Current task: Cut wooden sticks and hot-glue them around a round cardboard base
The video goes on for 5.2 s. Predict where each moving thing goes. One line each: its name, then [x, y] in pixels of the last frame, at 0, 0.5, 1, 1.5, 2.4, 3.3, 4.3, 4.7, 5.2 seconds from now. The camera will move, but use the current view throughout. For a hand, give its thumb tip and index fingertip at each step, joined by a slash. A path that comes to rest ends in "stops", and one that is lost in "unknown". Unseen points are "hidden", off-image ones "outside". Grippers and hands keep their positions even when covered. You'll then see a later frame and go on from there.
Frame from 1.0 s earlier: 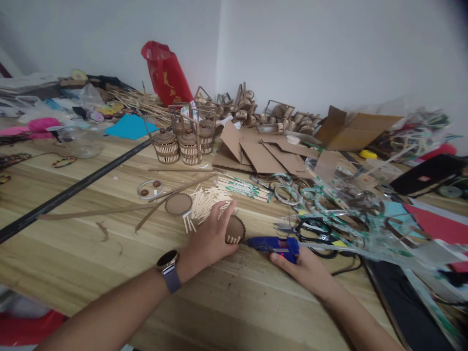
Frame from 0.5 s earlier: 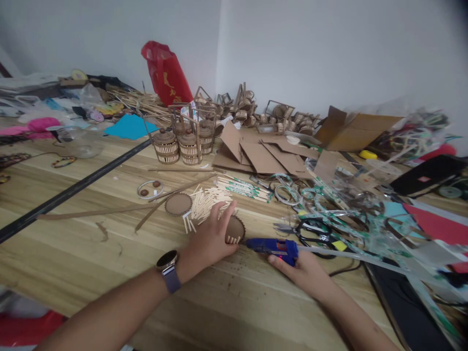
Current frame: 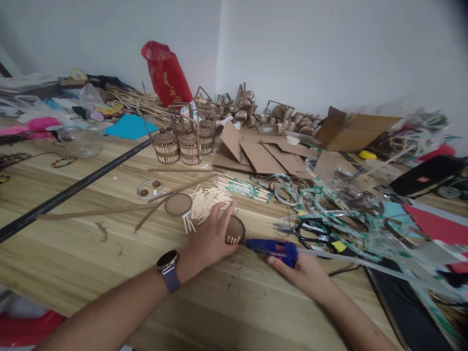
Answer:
blue hot glue gun: [274, 249] [274, 250] [274, 250] [274, 250] [282, 236] [275, 248] [274, 248] [274, 248] [279, 240]
right hand: [269, 256]/[263, 254] [268, 256]/[262, 252] [268, 256]/[264, 254] [267, 256]/[266, 255] [271, 240]/[274, 250] [267, 255]/[263, 253] [267, 254]/[262, 252] [267, 254]/[262, 253] [269, 246]/[268, 249]

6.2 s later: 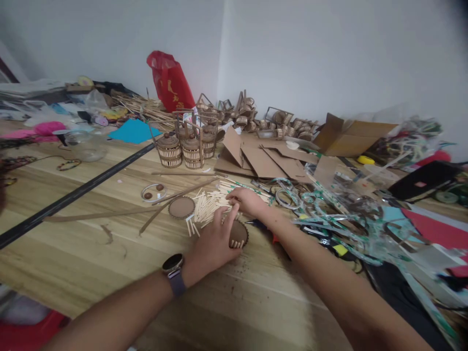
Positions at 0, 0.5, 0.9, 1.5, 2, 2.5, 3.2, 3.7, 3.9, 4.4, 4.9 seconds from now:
blue hot glue gun: [279, 238] [279, 238] [279, 238] [279, 238] [279, 238] [279, 238] [277, 226] [289, 230] [283, 240] [278, 248] [276, 250]
short wooden stick: hidden [238, 195] [253, 246] [244, 244] [243, 243] [243, 244] hidden hidden hidden hidden hidden
right hand: [232, 200]/[227, 203] [240, 194]/[237, 196] [254, 246]/[254, 250] [248, 247]/[245, 251] [246, 244]/[243, 250] [247, 244]/[242, 249] [278, 238]/[281, 234] [280, 241]/[280, 239] [274, 250]/[272, 251] [270, 258]/[266, 258] [267, 260]/[259, 253]

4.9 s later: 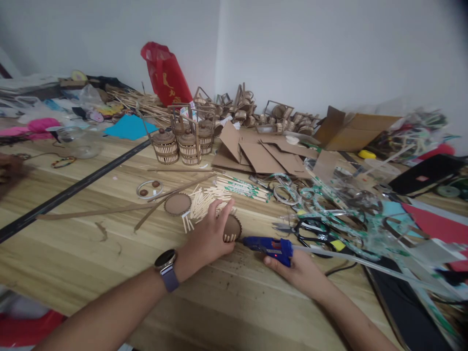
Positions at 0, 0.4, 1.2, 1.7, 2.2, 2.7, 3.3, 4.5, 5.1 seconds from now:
blue hot glue gun: [271, 246] [270, 246] [271, 247] [274, 218] stops
right hand: [263, 256]/[256, 248] [262, 256]/[255, 246] [262, 255]/[256, 248] [277, 232]/[274, 228] [246, 201]/[241, 203] [231, 197]/[231, 201] [247, 236]/[246, 240] [241, 238]/[236, 242] [258, 228]/[254, 229]

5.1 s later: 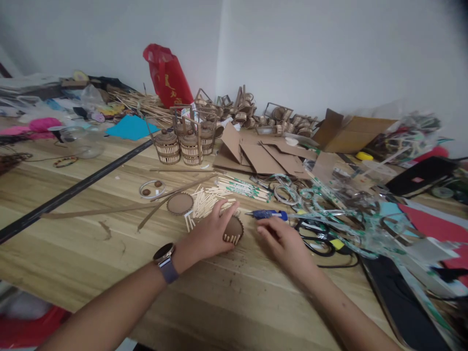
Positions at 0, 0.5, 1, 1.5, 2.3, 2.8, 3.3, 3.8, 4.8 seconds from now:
blue hot glue gun: [274, 215] [274, 218] [281, 225] [275, 238] [272, 242] [271, 243] [270, 243] [269, 242] [280, 228]
right hand: [260, 227]/[255, 228] [276, 230]/[280, 227] [276, 236]/[277, 233] [268, 248]/[269, 252] [266, 247]/[269, 256] [265, 248]/[265, 256] [264, 249]/[259, 251] [264, 248]/[259, 249] [273, 231]/[273, 244]

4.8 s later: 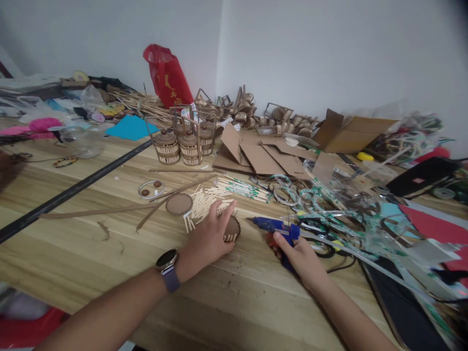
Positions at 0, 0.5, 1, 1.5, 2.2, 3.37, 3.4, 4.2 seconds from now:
blue hot glue gun: [279, 229] [271, 220] stops
right hand: [272, 232]/[272, 245] [274, 222]/[269, 222] [230, 201]/[227, 204] [231, 201]/[230, 203] [242, 239]/[242, 242] [240, 238]/[237, 242] [240, 238]/[236, 242] [275, 233]/[277, 233]

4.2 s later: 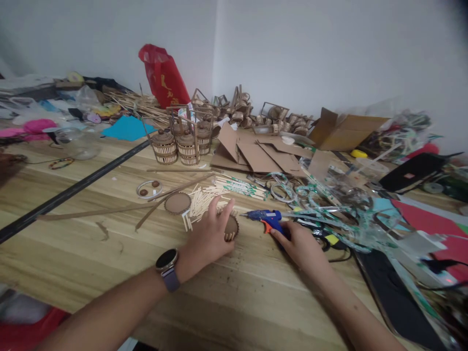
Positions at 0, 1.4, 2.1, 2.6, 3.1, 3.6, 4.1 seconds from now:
blue hot glue gun: [269, 218] [273, 237] [268, 241] [266, 241] [265, 241] [265, 241] [271, 234]
right hand: [272, 229]/[275, 229] [267, 245]/[266, 252] [260, 250]/[256, 251] [260, 250]/[254, 250] [260, 249]/[255, 251] [260, 250]/[254, 249] [262, 242]/[257, 242]

